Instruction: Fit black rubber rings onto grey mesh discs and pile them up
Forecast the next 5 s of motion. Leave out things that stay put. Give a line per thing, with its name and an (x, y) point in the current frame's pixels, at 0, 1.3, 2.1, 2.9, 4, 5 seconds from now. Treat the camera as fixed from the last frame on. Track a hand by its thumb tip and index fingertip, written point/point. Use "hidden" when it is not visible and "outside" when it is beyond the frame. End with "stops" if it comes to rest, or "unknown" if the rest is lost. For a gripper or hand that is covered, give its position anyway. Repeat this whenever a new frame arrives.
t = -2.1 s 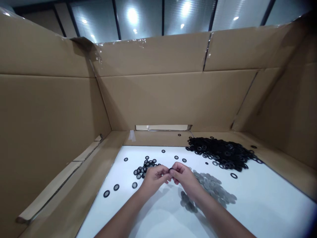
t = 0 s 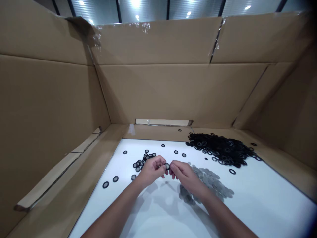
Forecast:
black rubber ring with grey mesh disc: (167, 167) (169, 167) (169, 169) (171, 164) (170, 166) (165, 178)
left hand: (167, 167)/(166, 167) (173, 169)/(169, 170) (171, 172)/(166, 173) (172, 165)/(170, 168) (173, 167)/(169, 171) (169, 180)/(164, 182)
right hand: (171, 164)/(172, 175) (172, 166)/(174, 176) (172, 167)/(174, 177) (174, 163)/(174, 174) (173, 163)/(173, 174) (169, 178)/(168, 185)

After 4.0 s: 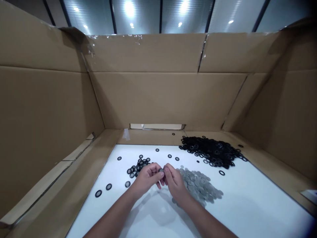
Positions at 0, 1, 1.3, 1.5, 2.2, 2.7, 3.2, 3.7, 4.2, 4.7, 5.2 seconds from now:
black rubber ring with grey mesh disc: (162, 171) (158, 182) (157, 181) (158, 178) (160, 169) (160, 168) (161, 169) (159, 172) (161, 172) (161, 175) (163, 170)
left hand: (165, 172)/(161, 175) (161, 184)/(158, 187) (160, 181)/(153, 186) (161, 177)/(152, 180) (161, 169)/(157, 174) (160, 167)/(156, 173) (162, 168)/(156, 173) (161, 172)/(155, 176) (163, 171)/(159, 176) (164, 175)/(156, 178) (162, 167)/(162, 173)
right hand: (165, 167)/(166, 179) (162, 183)/(161, 190) (160, 177)/(163, 188) (160, 172)/(164, 183) (162, 166)/(162, 177) (162, 167)/(161, 176) (165, 168)/(164, 178) (162, 171)/(162, 181) (163, 169)/(164, 180) (163, 171)/(167, 181) (165, 168)/(165, 178)

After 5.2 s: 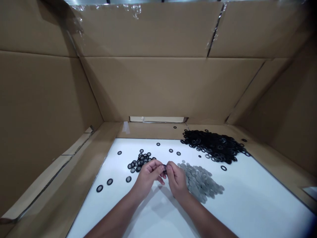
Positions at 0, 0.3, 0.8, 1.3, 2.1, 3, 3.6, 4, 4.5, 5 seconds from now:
left hand: (164, 166)/(164, 171) (164, 167)/(162, 173) (167, 170)/(163, 175) (168, 172)/(161, 176) (163, 166)/(162, 167) (163, 169)/(161, 169) (162, 166)/(159, 171) (162, 166)/(159, 171) (162, 165)/(160, 171) (165, 172)/(161, 176)
right hand: (167, 166)/(167, 176) (166, 167)/(167, 178) (167, 166)/(170, 178) (167, 167)/(171, 177) (166, 166)/(166, 173) (162, 175)/(165, 181) (166, 166)/(168, 178) (166, 166)/(168, 176) (167, 163)/(168, 175) (168, 163)/(169, 173)

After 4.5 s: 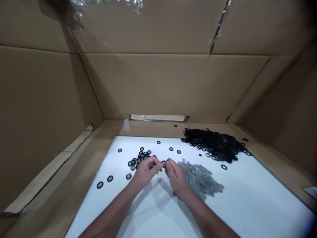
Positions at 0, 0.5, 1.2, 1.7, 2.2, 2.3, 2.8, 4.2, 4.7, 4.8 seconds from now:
left hand: (162, 163)/(160, 168) (165, 169)/(161, 173) (161, 169)/(157, 173) (162, 169)/(160, 170) (160, 166)/(156, 169) (161, 166)/(157, 169) (161, 166)/(158, 170) (162, 167)/(155, 175) (161, 165)/(157, 174) (162, 166)/(158, 175)

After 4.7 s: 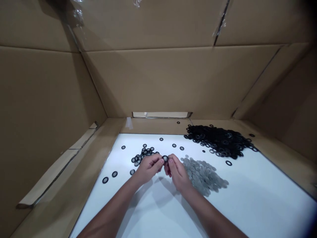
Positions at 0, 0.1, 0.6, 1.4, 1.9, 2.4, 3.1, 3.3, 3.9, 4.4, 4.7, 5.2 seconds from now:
left hand: (164, 161)/(160, 170) (164, 162)/(161, 170) (163, 159)/(158, 170) (161, 158)/(159, 169) (162, 159)/(159, 170) (162, 159)/(158, 170) (166, 161)/(165, 163) (164, 160)/(162, 161) (165, 161)/(161, 165) (166, 161)/(163, 163) (166, 162)/(163, 166) (167, 162)/(163, 165)
right hand: (169, 159)/(168, 168) (169, 159)/(169, 169) (168, 159)/(168, 170) (168, 159)/(168, 169) (167, 160)/(169, 171) (166, 160)/(167, 170) (169, 159)/(170, 168) (166, 163)/(162, 157) (164, 166)/(161, 160) (164, 166)/(163, 157) (164, 166)/(162, 151) (164, 166)/(162, 150)

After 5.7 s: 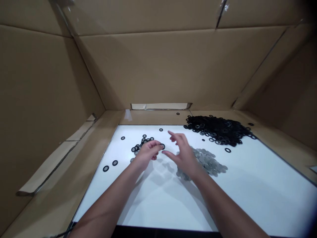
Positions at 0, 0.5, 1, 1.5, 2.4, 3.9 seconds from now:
black rubber ring with grey mesh disc: (162, 147) (148, 140) (152, 139) hidden hidden hidden
black rubber ring: (212, 140) (212, 140) (214, 141) (177, 155) (172, 152) (176, 153)
grey mesh disc: hidden hidden hidden hidden (179, 174) (175, 153)
left hand: (163, 146)/(160, 148) (149, 141)/(150, 140) (151, 142)/(153, 142) (174, 153)/(173, 161) (171, 151)/(169, 157) (175, 154)/(173, 156)
right hand: (166, 149)/(169, 131) (216, 137)/(216, 135) (210, 138)/(211, 138) (174, 155)/(172, 151) (180, 177)/(179, 176) (175, 152)/(176, 152)

